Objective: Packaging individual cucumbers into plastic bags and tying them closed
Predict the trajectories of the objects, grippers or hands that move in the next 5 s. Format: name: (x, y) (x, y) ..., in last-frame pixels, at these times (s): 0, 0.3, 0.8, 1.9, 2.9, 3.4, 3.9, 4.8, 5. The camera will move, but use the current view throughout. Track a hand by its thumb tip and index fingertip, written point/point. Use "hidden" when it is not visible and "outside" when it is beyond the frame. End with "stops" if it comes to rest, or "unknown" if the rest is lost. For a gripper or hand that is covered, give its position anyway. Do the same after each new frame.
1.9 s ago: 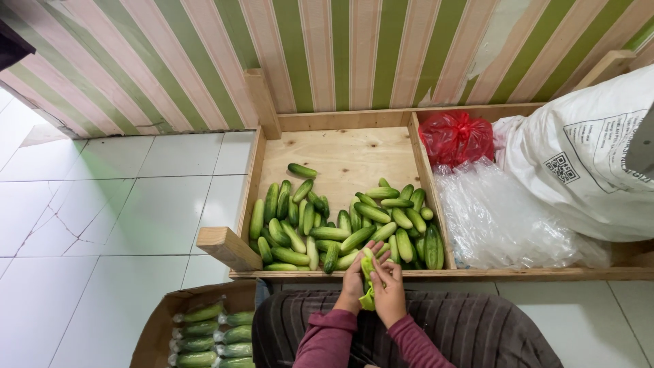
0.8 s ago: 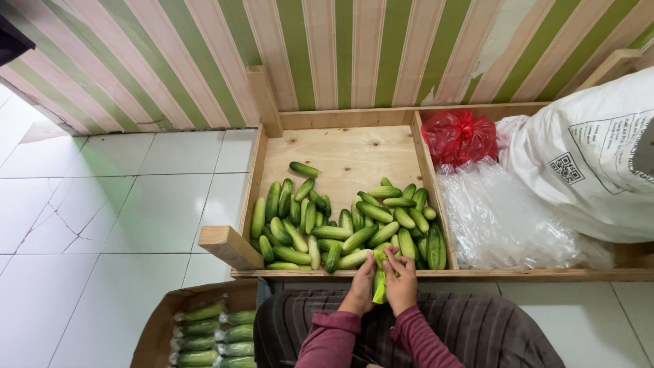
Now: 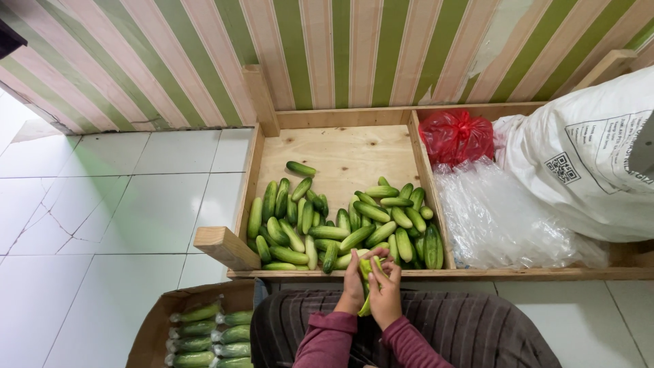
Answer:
left hand: (354, 250)/(383, 250) (347, 250)/(377, 246) (338, 251)/(369, 245) (348, 251)/(381, 249) (348, 251)/(382, 247) (339, 250)/(371, 241) (350, 251)/(381, 244) (358, 253)/(377, 248) (370, 256)/(387, 249)
right hand: (367, 279)/(367, 262) (365, 280)/(366, 264) (361, 282)/(361, 266) (368, 275)/(368, 258) (365, 277)/(365, 258) (364, 279)/(367, 258) (372, 265)/(383, 244) (368, 275)/(370, 264) (365, 265)/(366, 252)

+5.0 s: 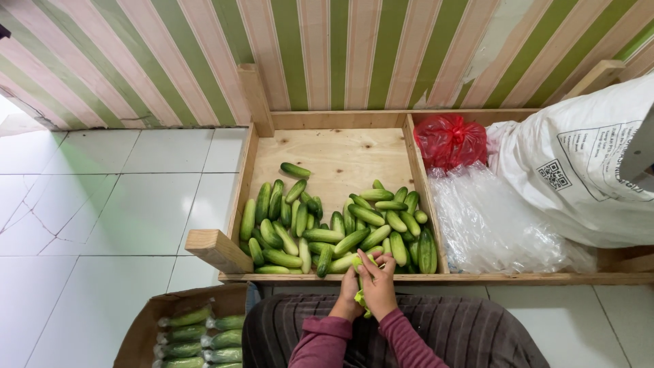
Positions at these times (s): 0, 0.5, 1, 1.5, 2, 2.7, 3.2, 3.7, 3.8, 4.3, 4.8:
light green cucumber: (360, 270) (354, 267) (357, 271) (365, 273) (356, 266) (359, 267) (360, 269) (367, 271) (361, 266) (385, 263) (455, 277)
lime green cloth: (361, 297) (356, 305) (360, 300) (368, 293) (359, 304) (360, 305) (362, 304) (364, 299) (361, 303) (399, 253) (391, 253)
left hand: (363, 259)/(381, 252) (337, 252)/(363, 247) (341, 253)/(372, 253) (352, 257)/(364, 257) (352, 253)/(361, 247) (356, 257)/(357, 244) (361, 262)/(358, 248) (364, 259)/(365, 249) (356, 252)/(355, 242) (384, 248)/(378, 234) (439, 243)/(431, 237)
right hand: (358, 268)/(360, 255) (351, 281)/(351, 264) (352, 281)/(353, 265) (365, 263)/(368, 249) (357, 275)/(356, 260) (361, 276)/(363, 260) (364, 272)/(367, 262) (371, 268)/(375, 258) (368, 270)/(369, 262) (405, 254)/(403, 248) (454, 278)/(450, 275)

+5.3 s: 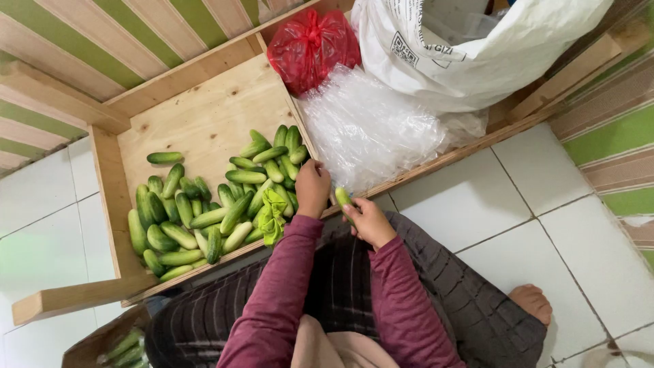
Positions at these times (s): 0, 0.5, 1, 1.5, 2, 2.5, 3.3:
light green cucumber: (346, 203) (363, 195) (353, 205) (285, 233) (252, 245) (211, 262) (179, 293)
small clear plastic bag: hidden (319, 194) (316, 251) (255, 252) (250, 264) (235, 289) (198, 320)
left hand: (323, 171)/(320, 167) (307, 207)/(304, 208) (304, 263)/(301, 250) (251, 247)/(255, 246) (251, 267)/(248, 264) (256, 278)/(249, 270) (200, 288)/(202, 275)
right hand: (345, 206)/(343, 204) (357, 194)/(359, 191) (329, 208)/(344, 197) (284, 243)/(281, 227) (257, 248)/(266, 233) (211, 260)/(216, 237) (156, 301)/(156, 282)

